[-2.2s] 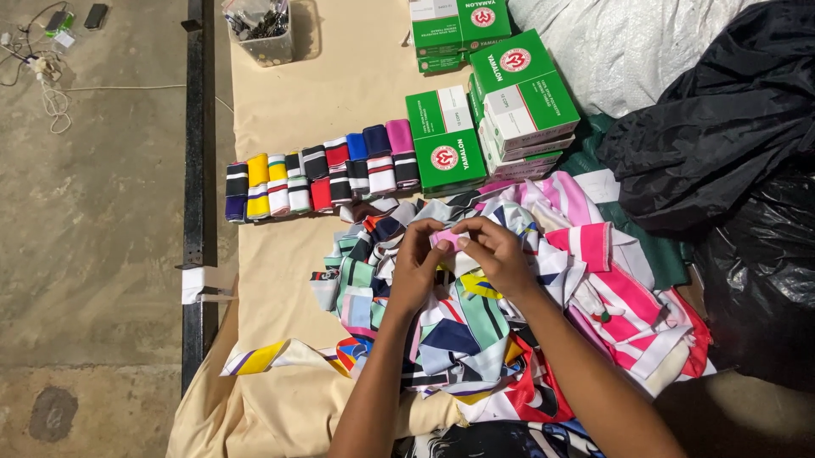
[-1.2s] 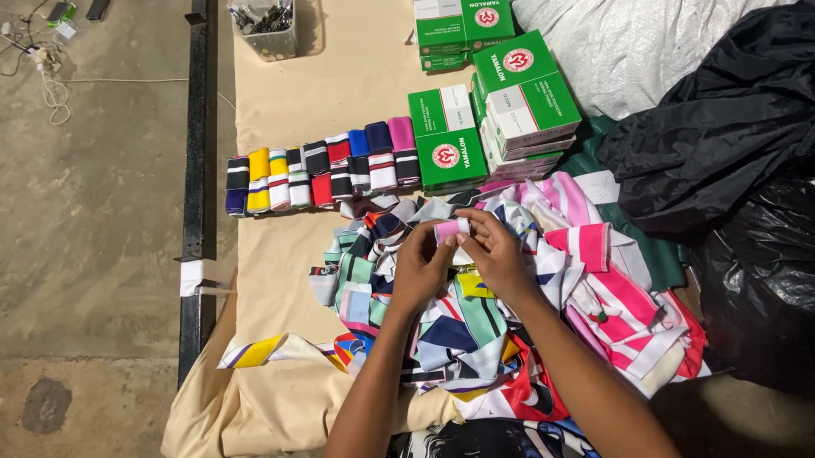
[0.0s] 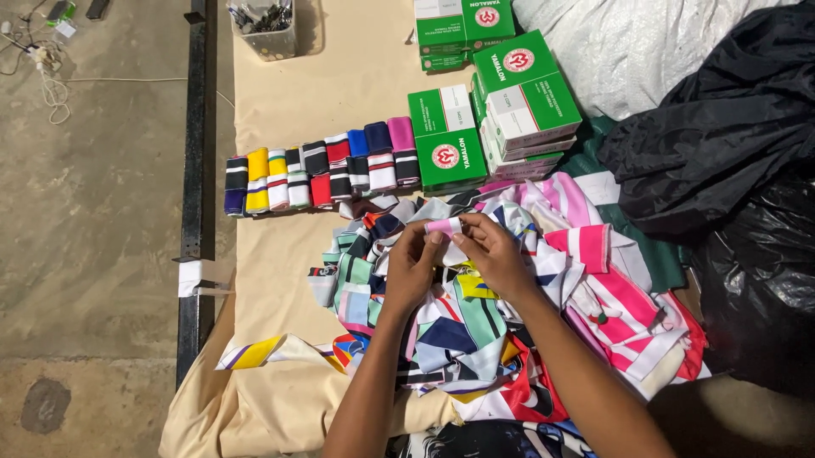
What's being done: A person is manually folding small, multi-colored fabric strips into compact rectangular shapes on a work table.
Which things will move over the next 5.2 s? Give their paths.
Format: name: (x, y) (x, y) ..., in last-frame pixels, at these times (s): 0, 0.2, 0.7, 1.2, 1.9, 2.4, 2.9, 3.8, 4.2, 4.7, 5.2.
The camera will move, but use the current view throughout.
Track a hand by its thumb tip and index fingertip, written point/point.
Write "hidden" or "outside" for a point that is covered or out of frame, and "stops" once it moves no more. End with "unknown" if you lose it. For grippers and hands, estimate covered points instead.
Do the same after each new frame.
pink and white fabric strip: (443, 228) (438, 226) (448, 228) (447, 234) (448, 235) (443, 243) (408, 196) (399, 128) (404, 132) (404, 125) (398, 131)
left hand: (436, 232)/(437, 224) (435, 232)/(436, 227) (437, 230)/(440, 223) (440, 236)/(437, 221) (452, 244)/(448, 234) (445, 253)/(441, 243) (404, 202)/(402, 195) (397, 135)/(388, 130) (403, 136)/(401, 122) (423, 150)/(406, 123) (422, 198)/(430, 176)

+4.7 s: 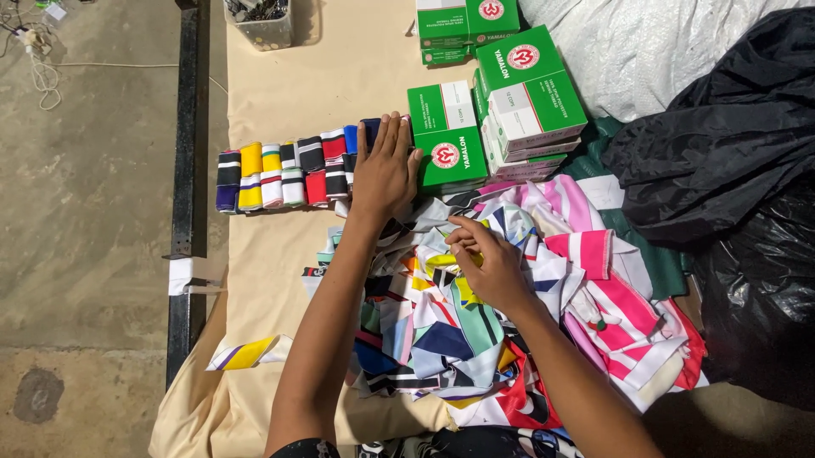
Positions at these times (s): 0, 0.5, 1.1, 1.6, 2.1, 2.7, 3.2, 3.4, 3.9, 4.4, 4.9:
green and lime striped fabric strip: (430, 220) (430, 220) (449, 238) (450, 237) (433, 258) (452, 249) (501, 235) (484, 225) (442, 240) (440, 239) (459, 235)
left hand: (423, 150)/(406, 121) (421, 200)/(430, 177) (444, 248)/(444, 235) (429, 243)/(435, 242) (410, 263)/(426, 265) (441, 270)/(437, 216) (448, 263)/(455, 225) (425, 239)/(435, 228) (422, 210)/(407, 170) (413, 224)/(385, 188) (418, 229)/(408, 201)
right hand: (453, 246)/(448, 221) (463, 235)/(456, 227) (464, 235)/(457, 230) (482, 226)/(478, 217) (466, 245)/(450, 246) (460, 253)/(457, 253) (553, 247)/(544, 236) (537, 235)/(532, 224) (469, 231)/(452, 222) (468, 262)/(453, 239) (471, 249)/(469, 210)

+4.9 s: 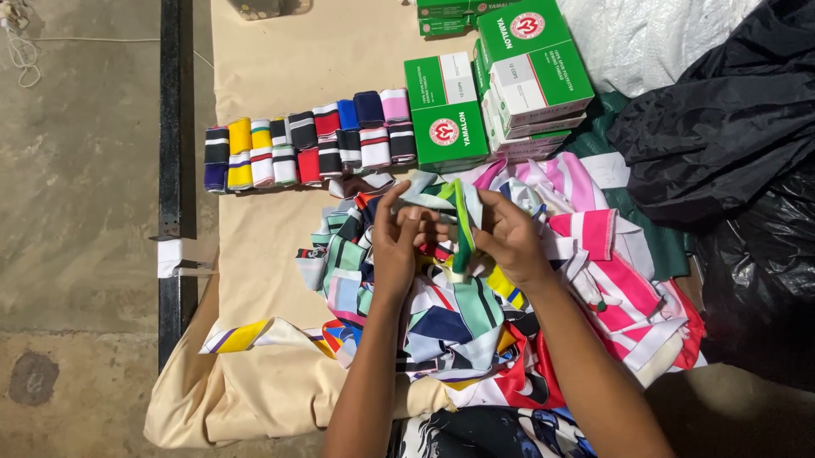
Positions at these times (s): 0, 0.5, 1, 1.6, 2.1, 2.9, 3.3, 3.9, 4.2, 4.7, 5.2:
left hand: (416, 211)/(405, 182) (437, 217)/(443, 205) (426, 238)/(432, 208) (442, 228)/(446, 235) (443, 224)/(444, 221) (444, 224)/(443, 211) (446, 225)/(442, 217) (443, 226)/(428, 204) (438, 222)/(429, 204) (438, 219)/(436, 207) (443, 223)/(442, 214)
right hand: (470, 232)/(468, 191) (458, 226)/(463, 189) (465, 230)/(451, 217) (465, 225)/(461, 223) (462, 221)/(460, 217) (456, 221)/(453, 213) (459, 224)/(458, 218) (465, 217)/(466, 195) (460, 222)/(458, 201) (460, 220)/(453, 209) (456, 225)/(455, 212)

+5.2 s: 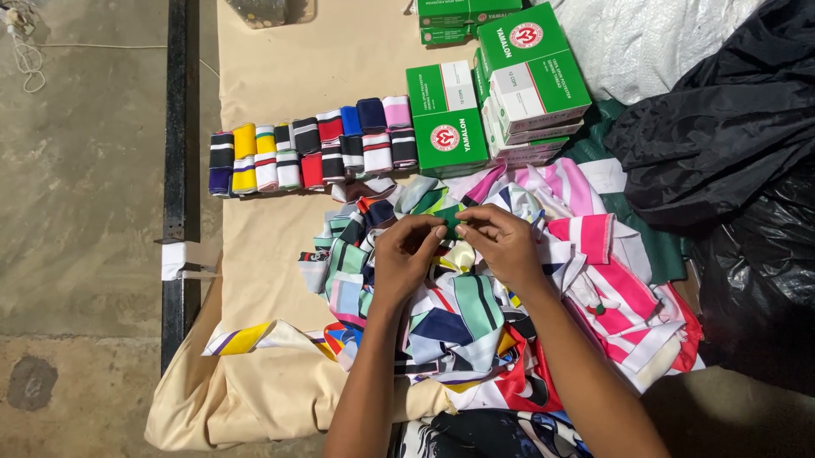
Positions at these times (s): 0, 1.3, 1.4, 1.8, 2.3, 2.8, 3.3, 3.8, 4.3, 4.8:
left hand: (445, 227)/(444, 218) (447, 240)/(446, 227) (447, 235)/(449, 225) (437, 227)/(444, 226) (446, 233)/(431, 204) (440, 226)/(437, 215) (446, 231)/(439, 218) (442, 228)/(441, 219) (448, 234)/(443, 209) (448, 235)/(438, 203)
right hand: (457, 229)/(457, 217) (463, 224)/(455, 219) (458, 229)/(456, 209) (463, 232)/(463, 204) (464, 232)/(460, 221) (460, 231)/(456, 221) (458, 229)/(458, 219) (463, 226)/(459, 222) (464, 224)/(461, 219) (475, 218)/(472, 213)

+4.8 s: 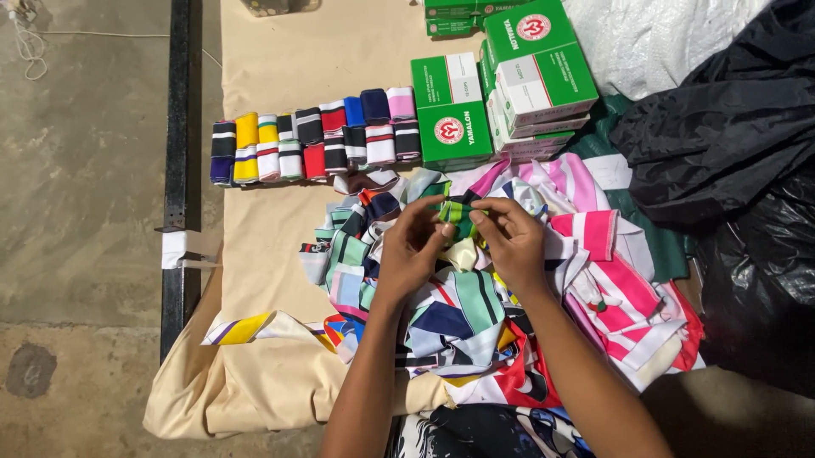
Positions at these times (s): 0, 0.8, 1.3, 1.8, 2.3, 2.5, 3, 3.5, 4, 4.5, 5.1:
left hand: (450, 226)/(441, 194) (455, 225)/(447, 214) (453, 224)/(443, 211) (449, 225)/(444, 206) (450, 224)/(439, 205) (448, 223)/(444, 211) (445, 220)/(441, 198) (446, 218)/(453, 207) (440, 219)/(439, 199) (453, 225)/(452, 208) (447, 221)/(447, 206)
right hand: (477, 210)/(474, 205) (463, 221)/(458, 209) (462, 224)/(461, 207) (461, 225)/(460, 210) (468, 218)/(462, 209) (468, 217)/(463, 207) (466, 217)/(461, 208) (463, 221)/(458, 208) (468, 216)/(462, 202) (466, 220)/(462, 205) (462, 214)/(456, 207)

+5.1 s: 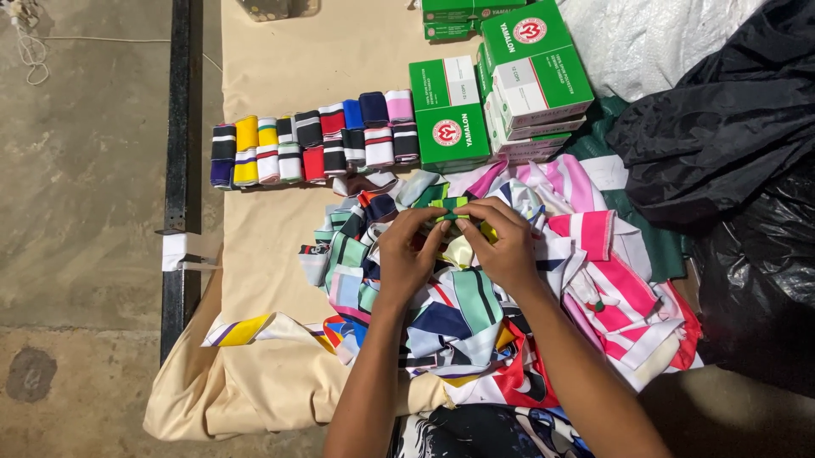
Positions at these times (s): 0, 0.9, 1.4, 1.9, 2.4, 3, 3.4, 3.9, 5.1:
green and lime striped fabric strip: (452, 211) (450, 216) (452, 217) (451, 215) (477, 213) (473, 225) (467, 234) (466, 243) (439, 210)
left hand: (446, 223)/(446, 208) (441, 220)/(443, 215) (439, 218)/(446, 204) (432, 212)/(438, 197) (462, 218)/(451, 196) (465, 233)/(458, 216) (457, 233)/(459, 223) (450, 234)/(449, 220) (438, 214)/(435, 204)
right hand: (460, 216)/(454, 208) (455, 224)/(454, 199) (460, 223)/(466, 197) (469, 219)/(476, 211) (494, 226)/(496, 213) (483, 231)/(486, 216) (477, 231)/(476, 222) (474, 233)/(473, 224) (457, 221)/(449, 186)

